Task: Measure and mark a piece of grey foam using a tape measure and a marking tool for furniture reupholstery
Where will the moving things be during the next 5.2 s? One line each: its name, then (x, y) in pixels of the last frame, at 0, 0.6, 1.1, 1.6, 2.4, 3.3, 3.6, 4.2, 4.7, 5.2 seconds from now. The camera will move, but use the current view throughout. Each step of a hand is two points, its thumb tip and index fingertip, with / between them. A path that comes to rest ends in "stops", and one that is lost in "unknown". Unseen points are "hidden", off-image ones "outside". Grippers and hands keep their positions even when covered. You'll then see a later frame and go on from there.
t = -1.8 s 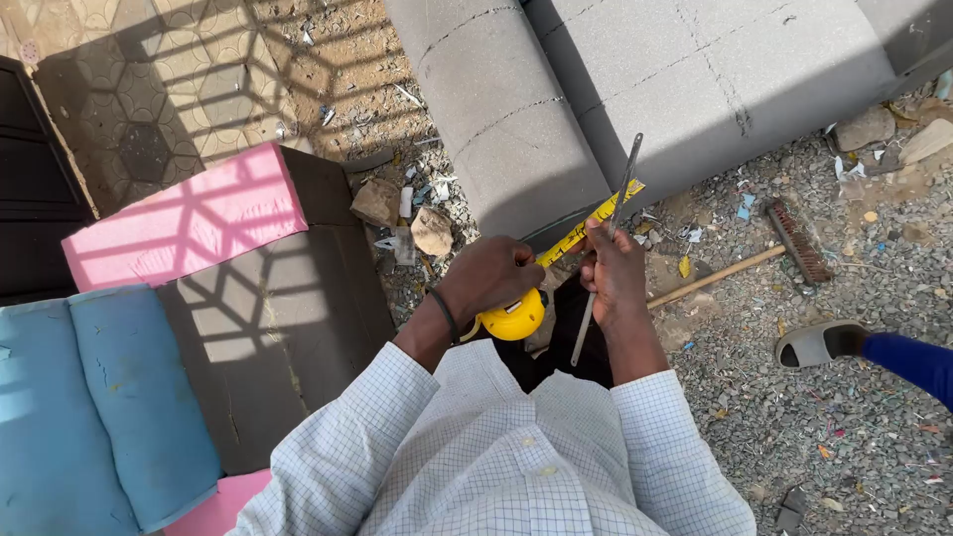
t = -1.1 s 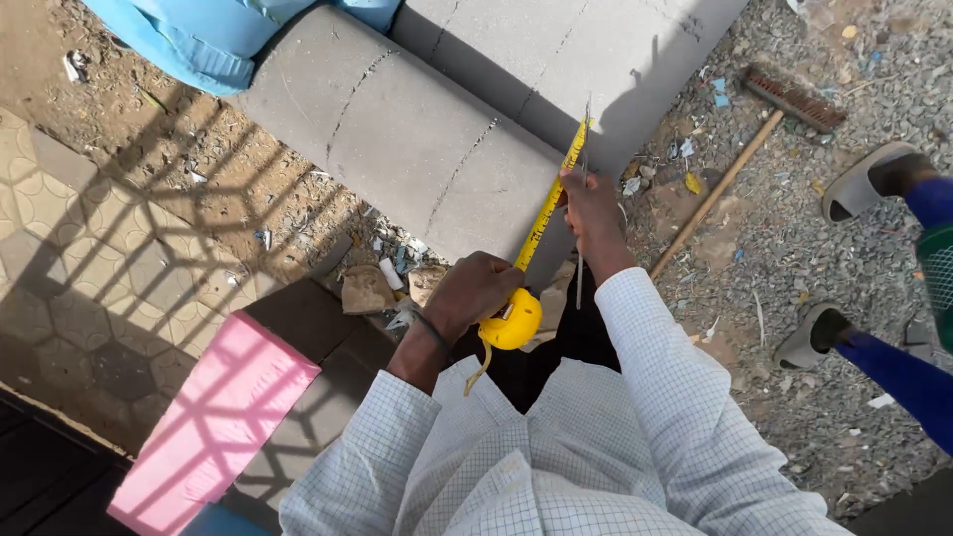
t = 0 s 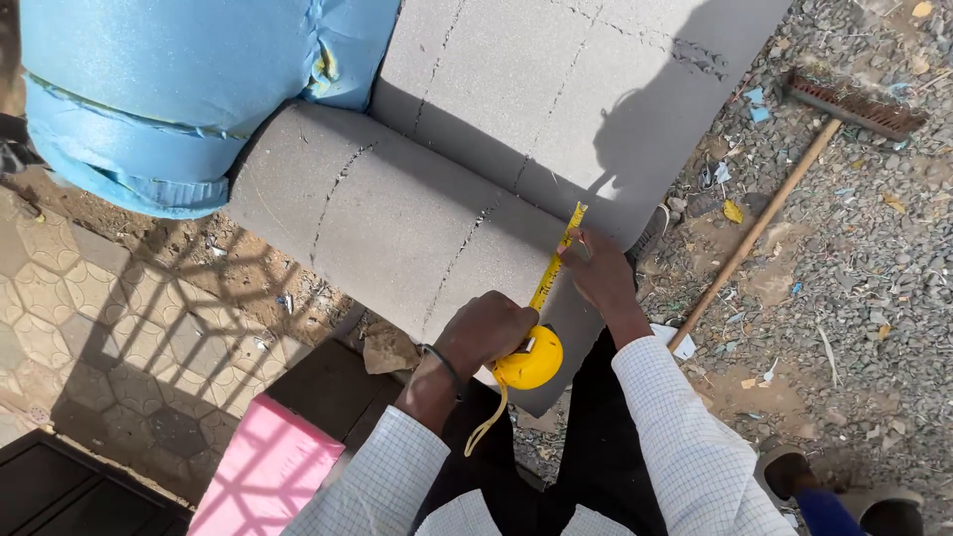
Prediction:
yellow tape measure: (530, 357) (529, 337) (519, 314) (528, 300) (530, 295) (540, 288) stops
thin metal hacksaw blade: (579, 247) (564, 237) (591, 225) (678, 258) (633, 244) (678, 227) (682, 232) (683, 219) stops
left hand: (533, 316)/(525, 337) (537, 301)/(527, 320) (535, 284)/(522, 305) (545, 267)/(517, 273) (552, 265)/(522, 272) (551, 261)/(538, 272) (548, 253)/(536, 267) (549, 259)/(531, 270) (560, 252)/(534, 269) (557, 253)/(532, 267)
right hand: (566, 245)/(576, 227) (560, 238)/(562, 237) (591, 216)/(590, 222) (653, 235)/(639, 219) (603, 222)/(597, 214) (629, 222)/(614, 216) (634, 226)/(619, 221) (631, 219)/(612, 210) (635, 219)/(617, 211) (626, 215)/(616, 209)

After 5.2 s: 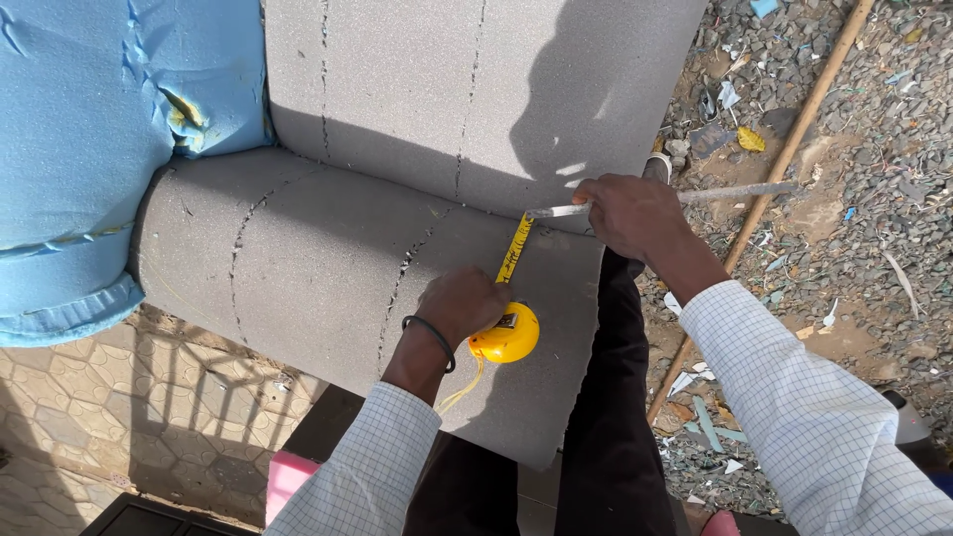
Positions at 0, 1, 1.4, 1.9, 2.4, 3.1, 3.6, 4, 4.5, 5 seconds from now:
thin metal hacksaw blade: (664, 199) (673, 199) (672, 206) (670, 199) (601, 196) (564, 223) (560, 217) (561, 216) (636, 222) (665, 243)
left hand: (511, 287)/(490, 303) (510, 288)/(491, 302) (508, 291)/(485, 304) (507, 292)/(484, 304) (502, 296)/(490, 313) (503, 294)/(494, 308) (500, 289)/(489, 257) (506, 286)/(507, 262) stops
right hand: (595, 207)/(583, 199) (611, 203)/(592, 198) (599, 214)/(578, 206) (599, 212)/(581, 209) (567, 207)/(573, 193) (521, 222)/(513, 226) (515, 218)/(516, 226) (519, 216)/(519, 221) (577, 188)/(582, 192) (598, 213)/(594, 207)

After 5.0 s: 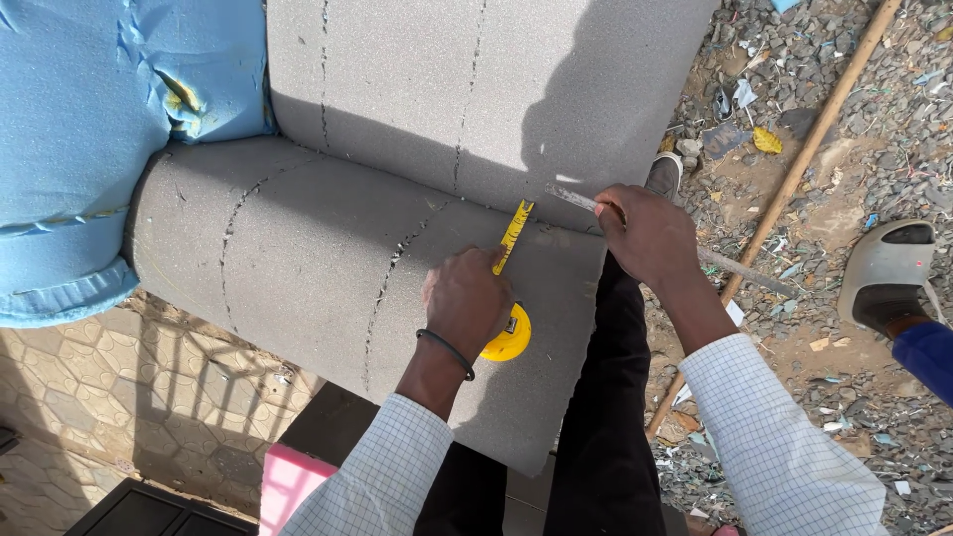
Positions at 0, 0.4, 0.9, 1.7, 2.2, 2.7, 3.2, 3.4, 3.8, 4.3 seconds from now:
thin metal hacksaw blade: (670, 243) (684, 223) (667, 195) (567, 192) (569, 215) (604, 185) (680, 230) (687, 198) (681, 190) (675, 197)
right hand: (601, 209)/(597, 204) (616, 218)/(594, 209) (599, 205)/(575, 197) (521, 188)/(528, 188) (549, 215)/(523, 213) (560, 182)/(572, 171) (596, 228)/(587, 230) (598, 212)/(579, 211) (592, 206)/(575, 207) (593, 211)/(563, 205)

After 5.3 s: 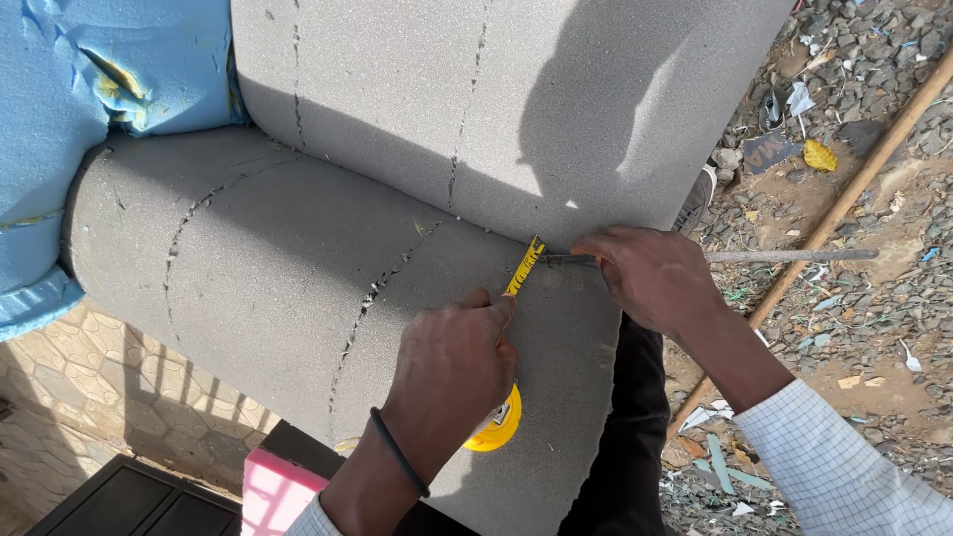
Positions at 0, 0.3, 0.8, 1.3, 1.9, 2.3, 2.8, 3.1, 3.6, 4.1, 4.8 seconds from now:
thin metal hacksaw blade: (709, 258) (716, 254) (716, 252) (714, 253) (713, 255) (712, 254) (714, 249) (738, 238) (711, 232) (700, 226) (703, 231)
left hand: (498, 344)/(511, 304) (500, 342)/(512, 305) (500, 341)/(513, 304) (498, 340)/(513, 304) (502, 338)/(513, 301) (498, 333)/(513, 303) (500, 332)/(512, 303) (493, 332)/(506, 298) (478, 342)/(497, 287) (472, 342)/(491, 286) (470, 343)/(486, 285)
right hand: (607, 266)/(577, 247) (614, 259)/(580, 244) (611, 257)/(579, 243) (611, 259)/(579, 242) (611, 259)/(575, 241) (608, 258)/(576, 252) (606, 256)/(577, 253) (632, 256)/(598, 252) (609, 255)/(574, 240) (598, 236)/(564, 234) (601, 245)/(577, 237)

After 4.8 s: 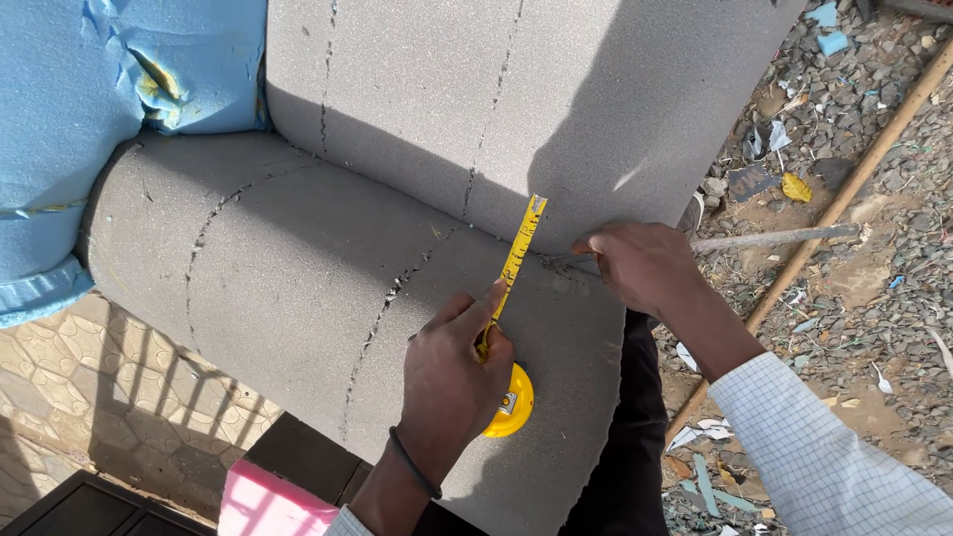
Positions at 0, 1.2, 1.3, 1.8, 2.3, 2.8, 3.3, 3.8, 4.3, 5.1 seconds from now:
yellow tape measure: (506, 400) (351, 374) (300, 342) (175, 256) (197, 214) (200, 211) (204, 215) (203, 214) stops
thin metal hacksaw blade: (698, 246) (675, 356) (685, 365) (542, 320) (466, 267) (462, 252) (419, 160) (406, 176) (412, 133) (406, 120)
left hand: (488, 337)/(504, 283) (329, 310)/(343, 262) (277, 285)/(292, 241) (179, 200)/(190, 171) (212, 172)/(229, 158) (220, 166)/(239, 156) (233, 166)/(233, 154) stops
right hand: (605, 257)/(582, 249) (595, 323)/(584, 301) (592, 316)/(583, 297) (481, 276)/(480, 252) (412, 233)/(405, 210) (411, 218)/(403, 199) (349, 152)/(337, 142) (348, 165)/(339, 153) (346, 151)/(335, 141) (343, 142)/(330, 140)

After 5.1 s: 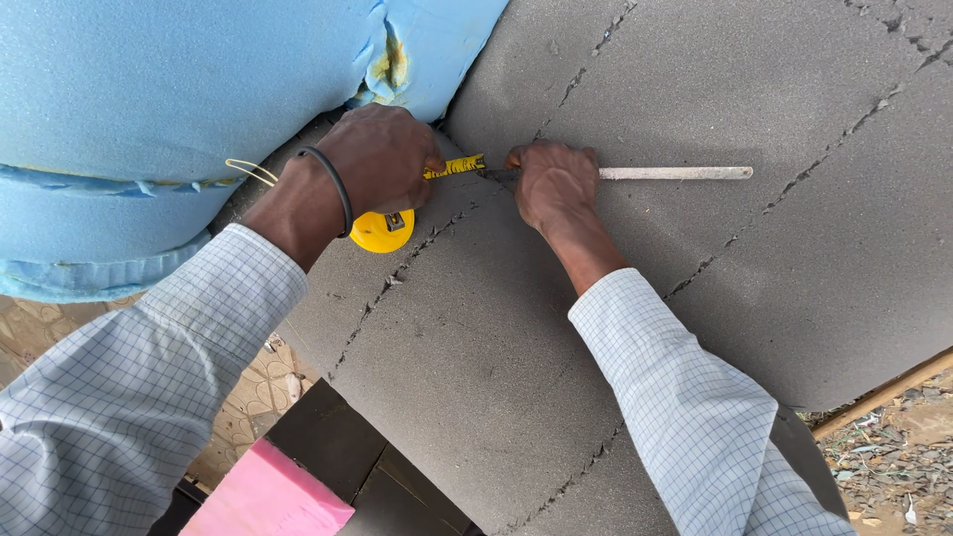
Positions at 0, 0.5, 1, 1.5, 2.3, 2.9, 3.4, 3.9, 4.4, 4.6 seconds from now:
yellow tape measure: (383, 226) (357, 233) (363, 235) (363, 231) (364, 228) (366, 227) (356, 224) (313, 304) (488, 464) outside
thin metal hacksaw blade: (616, 174) (612, 156) (642, 169) (653, 194) (677, 197) (731, 227) (780, 478) (772, 466) (845, 455) (941, 442)
left hand: (439, 187)/(432, 168) (376, 172)/(392, 137) (372, 162)/(387, 122) (367, 164)/(384, 123) (368, 161)/(384, 123) (371, 159)/(386, 122) (363, 168)/(384, 123) (345, 246)/(381, 199) (505, 395)/(523, 348) (621, 469)/(643, 415)
right hand: (535, 175)/(513, 164) (531, 170)/(507, 156) (561, 187)/(536, 176) (579, 202)/(555, 190) (587, 210)/(570, 199) (633, 228)/(608, 216) (708, 414)/(697, 378) (708, 398)/(694, 371) (757, 387)/(734, 362) (817, 395)/(791, 372)

